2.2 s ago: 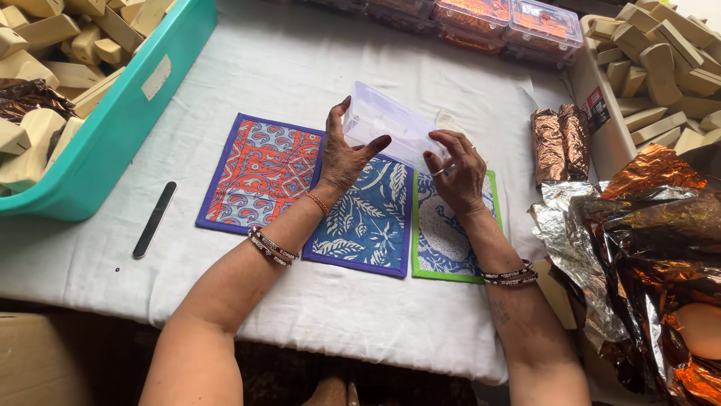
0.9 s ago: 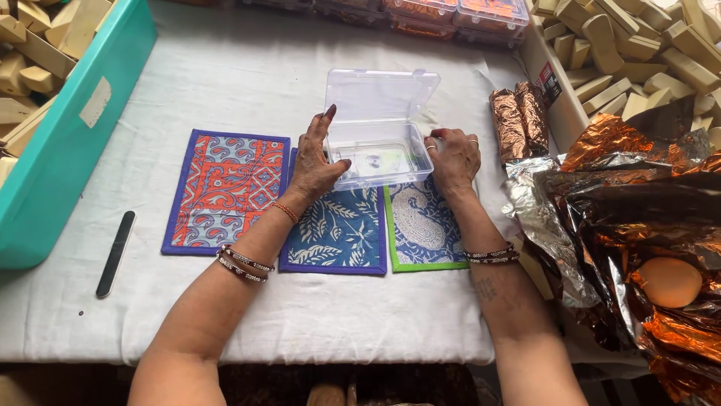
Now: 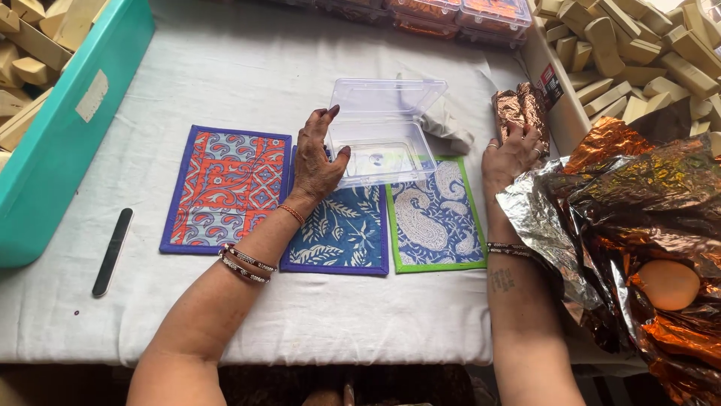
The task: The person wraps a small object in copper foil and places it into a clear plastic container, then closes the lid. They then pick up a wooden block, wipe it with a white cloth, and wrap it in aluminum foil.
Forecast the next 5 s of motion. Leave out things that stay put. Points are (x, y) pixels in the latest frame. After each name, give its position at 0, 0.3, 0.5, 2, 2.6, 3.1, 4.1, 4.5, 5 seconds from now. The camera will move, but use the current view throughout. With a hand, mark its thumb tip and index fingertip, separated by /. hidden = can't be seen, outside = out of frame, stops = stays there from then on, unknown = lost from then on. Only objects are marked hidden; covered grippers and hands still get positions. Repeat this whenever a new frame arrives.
clear plastic container: (382, 141) (381, 142) (382, 141) (383, 166) (383, 166) (383, 166) (383, 166) (383, 166) (384, 150)
copper foil-wrapped bundle: (508, 115) (509, 116) (498, 115) (398, 128) (388, 100) (396, 115) (397, 140) (391, 149) (382, 152)
left hand: (346, 152)/(335, 106) (342, 154)/(333, 106) (340, 156)/(333, 107) (379, 140)/(367, 100) (345, 100)/(340, 72) (362, 113)/(358, 102) (370, 145)/(356, 132) (358, 157)/(352, 135) (343, 148)/(340, 129)
right hand: (492, 142)/(510, 127) (497, 144)/(513, 128) (501, 135)/(513, 125) (470, 104)/(443, 97) (423, 148)/(428, 101) (438, 114)/(435, 98) (421, 134)/(431, 115) (414, 136)/(431, 124) (401, 146)/(411, 146)

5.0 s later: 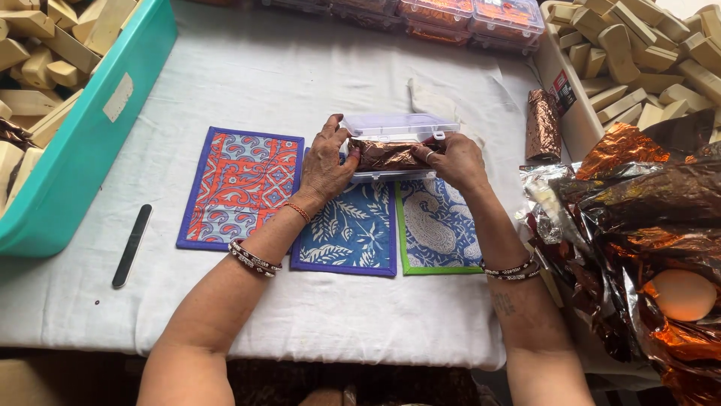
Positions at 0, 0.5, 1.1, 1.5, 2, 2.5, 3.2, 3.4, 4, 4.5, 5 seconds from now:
clear plastic container: (397, 150) (394, 149) (383, 162) stops
copper foil-wrapped bundle: (394, 155) (371, 170) stops
copper foil-wrapped bundle: (542, 125) (542, 125) (542, 125) (532, 123) (498, 110) (362, 106) (354, 122) (353, 120) (352, 110) (367, 110) (376, 114)
left hand: (356, 151)/(353, 132) (347, 146)/(350, 139) (333, 133)/(326, 113) (334, 133)/(327, 113) (334, 127)/(326, 108) (347, 132)/(330, 86) (342, 130)/(341, 107) (343, 119)/(345, 106) (338, 112)/(340, 94) (347, 121)/(336, 76) (356, 121)/(346, 98)
right hand: (413, 149)/(423, 150) (442, 134)/(449, 132) (508, 136)/(533, 124) (526, 142)/(557, 131) (517, 120)/(523, 120) (443, 105)/(425, 107) (430, 113)/(409, 118) (416, 110)/(396, 109) (402, 143)/(405, 95) (424, 118)/(419, 105) (430, 106)/(421, 97)

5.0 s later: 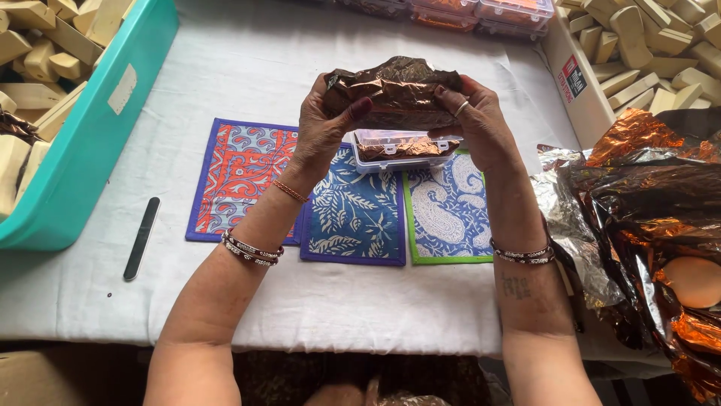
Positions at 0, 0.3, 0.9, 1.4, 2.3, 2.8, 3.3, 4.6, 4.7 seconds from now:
clear plastic container: (403, 149) (403, 149) (404, 136) (383, 133) (393, 140) (397, 140) (394, 150) stops
copper foil-wrapped bundle: (394, 96) (388, 98) (458, 54) (417, 110) (384, 138) (389, 137) stops
left hand: (369, 106)/(358, 83) (354, 96)/(343, 84) (372, 156)/(372, 113) (332, 97)/(327, 96) (354, 117)/(348, 102) (354, 138)/(345, 113) (324, 103)/(362, 118) (360, 132)/(368, 123) (364, 141)/(368, 126)
right hand: (443, 90)/(433, 82) (428, 113)/(424, 82) (522, 72)/(506, 55) (450, 113)/(444, 90) (412, 135)/(429, 130) (411, 133)/(436, 129) (464, 99)/(455, 100) (456, 125)/(445, 105) (469, 111)/(457, 97)

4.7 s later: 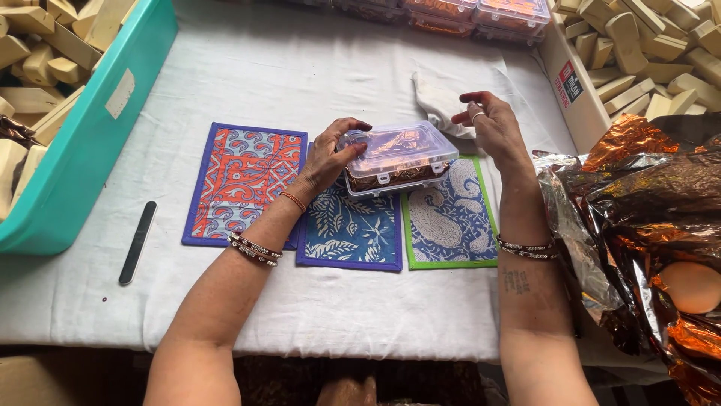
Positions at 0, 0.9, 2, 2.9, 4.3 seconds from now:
clear plastic container: (398, 156) (392, 146) (390, 146) (384, 133) (385, 141)
left hand: (364, 145)/(368, 130) (377, 170)/(360, 111) (363, 183)/(362, 114) (362, 160)/(353, 116) (368, 137)/(345, 109)
right hand: (469, 116)/(457, 101) (434, 117)/(426, 113) (431, 119)/(422, 113) (410, 134)/(408, 123) (442, 118)/(448, 122)

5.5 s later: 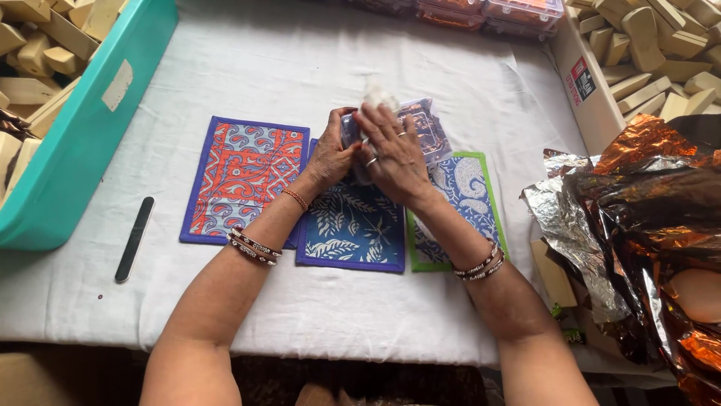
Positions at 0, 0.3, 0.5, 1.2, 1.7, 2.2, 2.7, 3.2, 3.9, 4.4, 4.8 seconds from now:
clear plastic container: (412, 135) (389, 142) (412, 136) (392, 142) (392, 159) (365, 127) (386, 150) (388, 136) (353, 109) (384, 115) (393, 144)
white cloth: (377, 98) (381, 103) (383, 107) (439, 109) (420, 111) (421, 151) (426, 113) (435, 158) (400, 170) (438, 145) (432, 111)
left hand: (371, 144)/(356, 113) (371, 139)/(356, 113) (368, 138)/(354, 112) (371, 140)/(359, 111) (376, 147)/(365, 119) (337, 112)/(325, 93) (363, 130)/(361, 112) (351, 124)/(353, 110) (342, 119)/(320, 96) (338, 109)/(334, 93) (373, 136)/(351, 94)
right hand: (360, 147)/(359, 112) (415, 122)/(422, 96) (363, 155)/(373, 115) (440, 110)/(439, 100) (447, 108)/(429, 97) (426, 114)/(410, 103) (447, 109)/(419, 105) (446, 113)/(426, 105) (411, 124)/(376, 130) (438, 113)/(433, 102) (442, 114)/(427, 108)

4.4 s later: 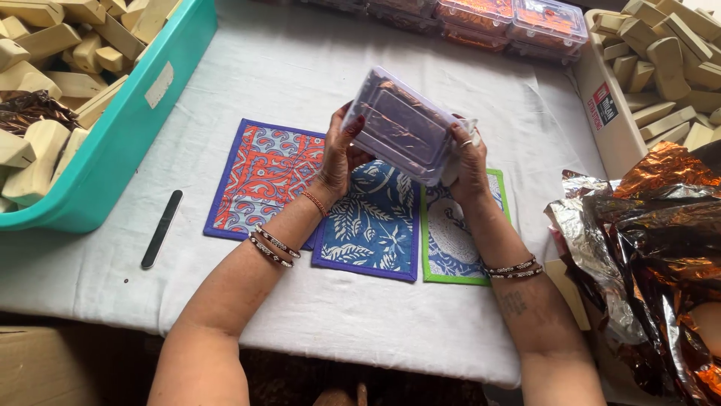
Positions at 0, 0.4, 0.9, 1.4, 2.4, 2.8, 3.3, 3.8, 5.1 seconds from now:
clear plastic container: (403, 126) (410, 156) (393, 139) (390, 154) (412, 157) (414, 152) (387, 122) (409, 155) (413, 125)
white cloth: (455, 158) (451, 125) (453, 135) (416, 117) (500, 151) stops
left hand: (360, 118)/(356, 103) (391, 146)/(372, 104) (371, 128)/(352, 107) (384, 145)/(372, 121) (394, 149)/(378, 113) (392, 147)/(368, 104) (377, 127)/(359, 109) (389, 143)/(386, 120) (398, 163)/(362, 97)
right hand: (456, 127)/(452, 116) (460, 129)/(446, 122) (441, 128)/(452, 127) (400, 147)/(404, 116) (460, 128)/(452, 126) (469, 123)/(452, 123) (440, 138)/(434, 128) (449, 132)/(429, 131) (466, 127)/(440, 124)

